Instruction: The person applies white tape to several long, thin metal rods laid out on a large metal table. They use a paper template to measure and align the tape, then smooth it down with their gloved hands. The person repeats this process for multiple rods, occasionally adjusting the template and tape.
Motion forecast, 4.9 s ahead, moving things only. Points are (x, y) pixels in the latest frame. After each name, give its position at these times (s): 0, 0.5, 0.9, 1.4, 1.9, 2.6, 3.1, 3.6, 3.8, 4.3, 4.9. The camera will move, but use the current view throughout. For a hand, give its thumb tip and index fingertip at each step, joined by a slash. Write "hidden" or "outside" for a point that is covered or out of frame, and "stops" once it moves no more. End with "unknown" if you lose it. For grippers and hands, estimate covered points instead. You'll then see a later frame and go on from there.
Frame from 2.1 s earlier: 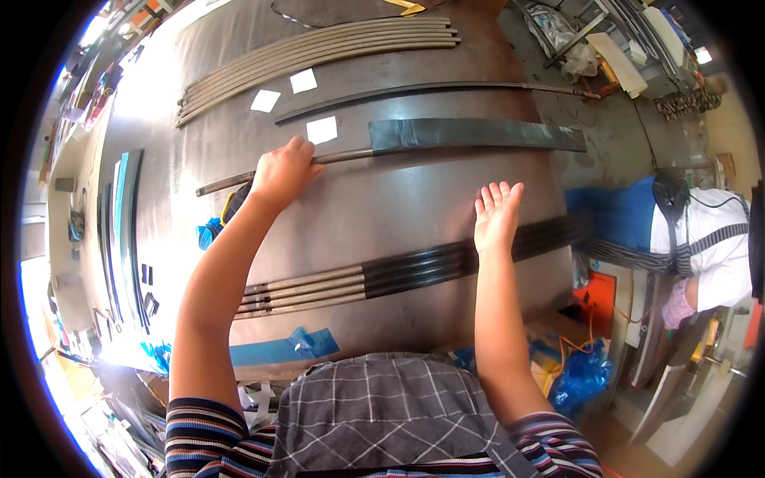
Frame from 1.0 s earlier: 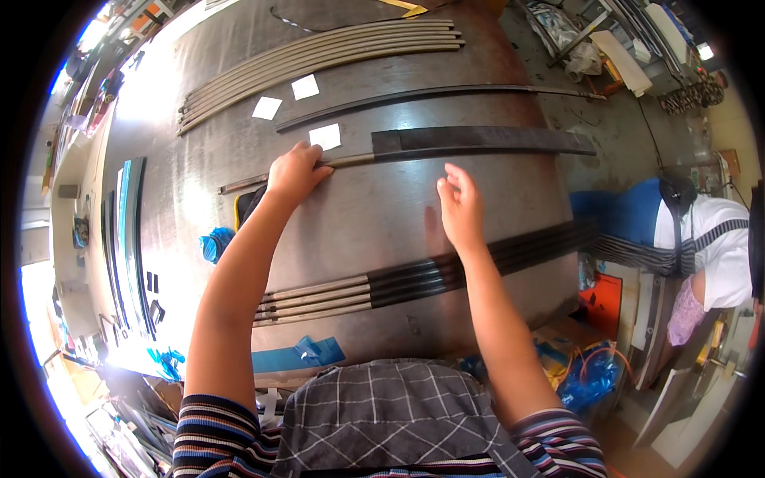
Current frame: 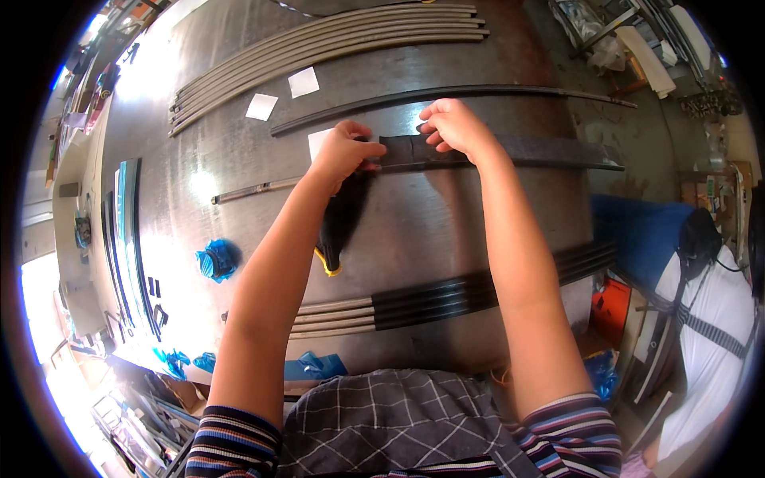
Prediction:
small metal blade: (421, 344) (421, 344) (419, 348) (460, 196) (427, 141) (422, 138) (422, 137) (424, 136) (429, 131) (418, 131) (415, 131)
black glove with yellow cuff: (343, 217) (264, 274) (258, 281) stops
left hand: (381, 147)/(368, 135) (297, 224)/(292, 219) (316, 225)/(305, 202) (386, 190)/(379, 157) (408, 177)/(397, 146) (417, 172)/(400, 143) (423, 172)/(405, 141) (425, 173)/(407, 140) (424, 169)/(404, 131) (394, 180)/(376, 147) unknown
right hand: (432, 122)/(424, 121) (431, 341)/(445, 333) (425, 351)/(424, 347) (458, 205)/(460, 211) (433, 133)/(431, 135) (431, 130)/(427, 132) (430, 128)/(427, 130) (433, 128)/(430, 130) (439, 123)/(437, 124) (427, 123)/(425, 124) (427, 124)/(424, 123)

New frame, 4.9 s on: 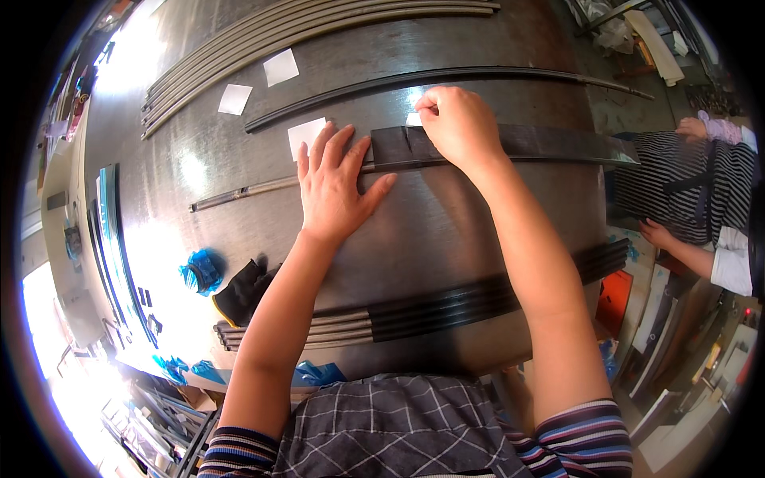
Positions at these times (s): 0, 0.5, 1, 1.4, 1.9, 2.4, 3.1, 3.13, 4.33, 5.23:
metal rod with dark sheet attached: (391, 167) (388, 167) (388, 168) (388, 168) (387, 169) (387, 168) (386, 176) (387, 179) stops
small metal blade: (415, 118) (411, 118) (414, 119) (419, 115) (418, 119) (418, 118) (485, 210) (487, 220) (307, 347) (205, 357)
black glove with yellow cuff: (244, 293) (244, 293) (244, 293) (244, 293) (244, 293) (244, 293) (244, 293) (244, 293) (262, 295) (232, 390)
right hand: (428, 109)/(425, 108) (424, 110)/(421, 110) (427, 111)/(423, 112) (431, 106)/(427, 104) (431, 112)/(427, 110) (430, 109)/(426, 108) (499, 202)/(496, 196) (500, 212)/(497, 206) (329, 336)/(320, 322) (230, 386)/(223, 363)

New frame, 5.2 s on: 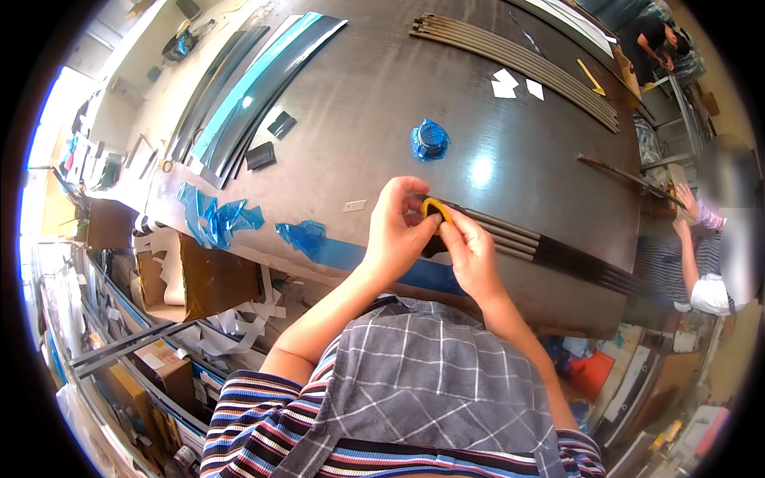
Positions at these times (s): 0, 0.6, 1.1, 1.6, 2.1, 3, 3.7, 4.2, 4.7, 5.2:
small metal blade: (354, 206) (354, 206) (354, 206) (354, 206) (354, 206) (354, 206) (354, 206) (354, 206) (334, 196) (528, 327)
black glove with yellow cuff: (435, 227) (461, 220) (504, 245) (490, 217) (464, 279) (488, 277) (560, 232) (506, 323) (526, 346) (541, 352)
long black and white tape strip: hidden hidden hidden hidden (207, 87) (215, 84) (437, 187) (403, 274) stops
left hand: (438, 218)/(425, 189) (467, 253)/(460, 253) (503, 318)/(496, 308) (508, 321)/(500, 313) (202, 158)/(196, 155) (170, 126)/(168, 135) (282, 199)/(300, 173) (303, 238)/(293, 234) (310, 191)/(307, 185) (507, 323)/(524, 313)
right hand: (441, 221)/(435, 202) (470, 265)/(462, 250) (499, 216)/(489, 205) (524, 160)/(465, 144) (435, 267)/(428, 284) (448, 266)/(441, 273) (625, 184)/(580, 125) (502, 287)/(493, 289) (516, 316)/(512, 321) (522, 325)/(518, 323)

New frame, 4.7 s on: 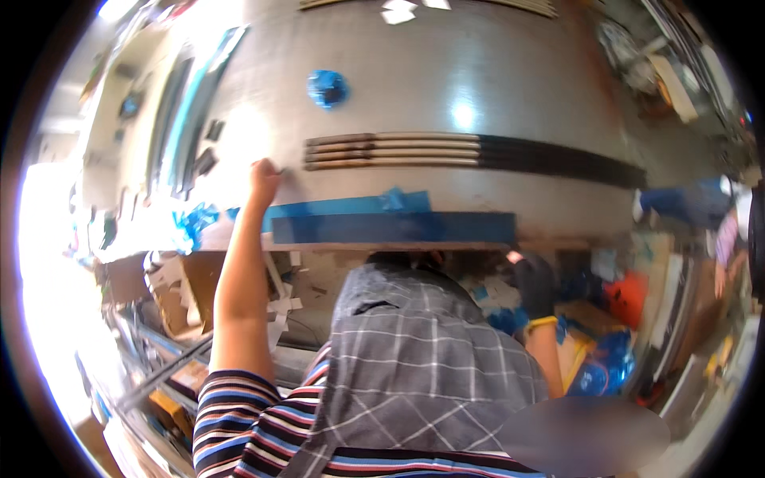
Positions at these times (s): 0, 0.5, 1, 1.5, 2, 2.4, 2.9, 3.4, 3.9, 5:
small metal blade: (277, 172) (529, 262) (534, 249) (537, 239) (545, 236) (565, 229) hidden hidden hidden hidden
black glove with yellow cuff: (534, 284) (548, 288) (551, 267) (554, 257) (559, 259) (578, 262) (543, 266) (526, 267) (488, 274) (596, 281)
long black and white tape strip: (394, 228) (394, 228) (399, 225) (399, 224) (398, 222) (401, 221) (432, 223) (432, 217) (450, 239) (448, 147)
blue backing film: (394, 228) (394, 228) (401, 226) (403, 225) (403, 224) (408, 224) (425, 225) (285, 215) (299, 225) (296, 231)
left hand: (276, 176)/(271, 171) (506, 261)/(522, 246) (511, 266)/(521, 238) (511, 265)/(522, 239) (509, 265)/(520, 242) (502, 267)/(517, 242) (414, 243)/(417, 238) (236, 208)/(231, 196) (256, 211)/(254, 210) (429, 231)/(462, 167)
right hand: (516, 251)/(514, 257) (527, 261)/(522, 258) (532, 242)/(534, 242) (533, 237)/(533, 235) (540, 235)/(543, 235) (565, 237)/(567, 229) (522, 252)/(530, 238) (503, 247)/(515, 230) (461, 261)/(471, 247) (557, 257)/(560, 239)

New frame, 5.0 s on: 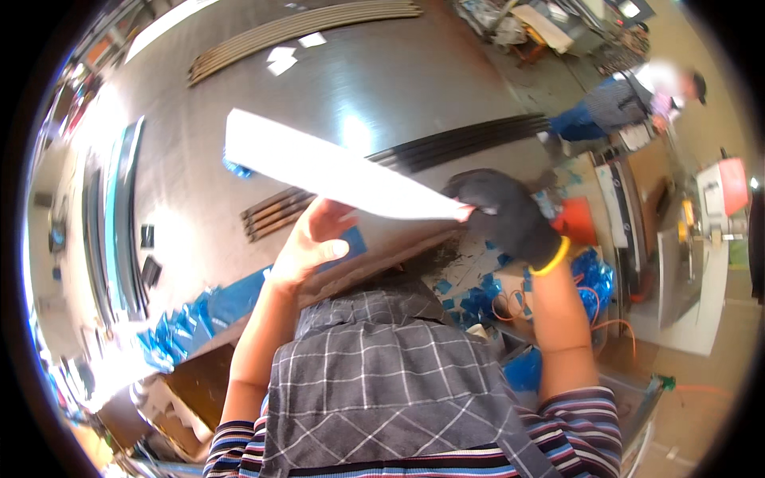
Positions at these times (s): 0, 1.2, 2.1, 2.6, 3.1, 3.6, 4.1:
black glove with yellow cuff: (508, 215) (531, 115) (557, 116) (551, 119) stops
long black and white tape strip: (341, 177) (480, 87) (472, 113) (470, 122) stops
left hand: (346, 246)/(352, 185) (423, 122)/(400, 100) (426, 124)/(421, 125) (434, 131)/(434, 135) (436, 133)/(435, 136) (434, 133)/(433, 140) (408, 137)/(404, 149)
right hand: (463, 215)/(459, 200) (516, 83)/(504, 81) (536, 108)/(532, 111) (532, 117)/(530, 121) stops

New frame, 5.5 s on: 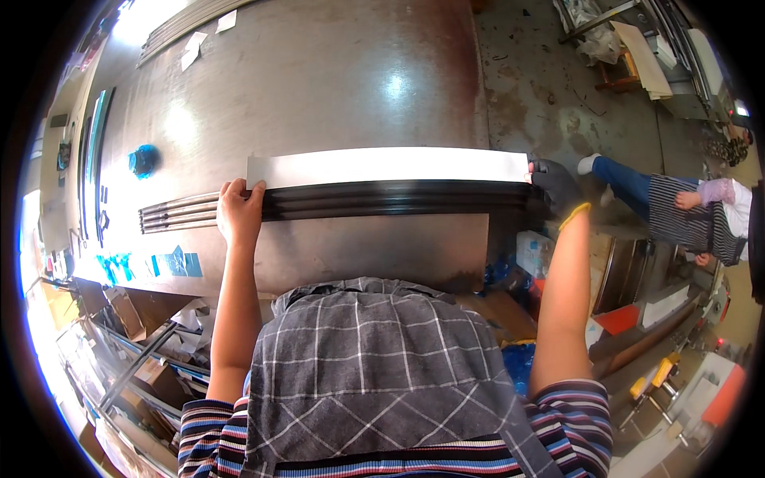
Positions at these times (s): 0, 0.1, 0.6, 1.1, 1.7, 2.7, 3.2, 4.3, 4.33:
black glove with yellow cuff: (557, 189) (557, 189) (530, 205) (338, 228) (493, 218) (293, 221) (271, 178) (280, 174) (277, 174)
long black and white tape strip: (392, 164) (393, 164) (387, 164) (373, 170) (399, 172) (335, 171) (316, 143) stops
metal rod with black coated half: (293, 189) (293, 189) (271, 190) (280, 189) (277, 192) (279, 183) (254, 163) stops
left hand: (260, 183)/(248, 193) (258, 183)/(245, 192) (214, 199)/(205, 193) (213, 199)/(205, 196) (212, 201)/(202, 196) (223, 193)/(211, 187) (205, 177)/(195, 172) stops
right hand: (528, 175)/(525, 170) (528, 175)/(524, 170) (498, 184)/(522, 151) (297, 230)/(317, 173) (463, 187)/(505, 165) (259, 203)/(270, 165) (244, 171)/(256, 159) (256, 154)/(263, 152) (253, 155)/(261, 153)

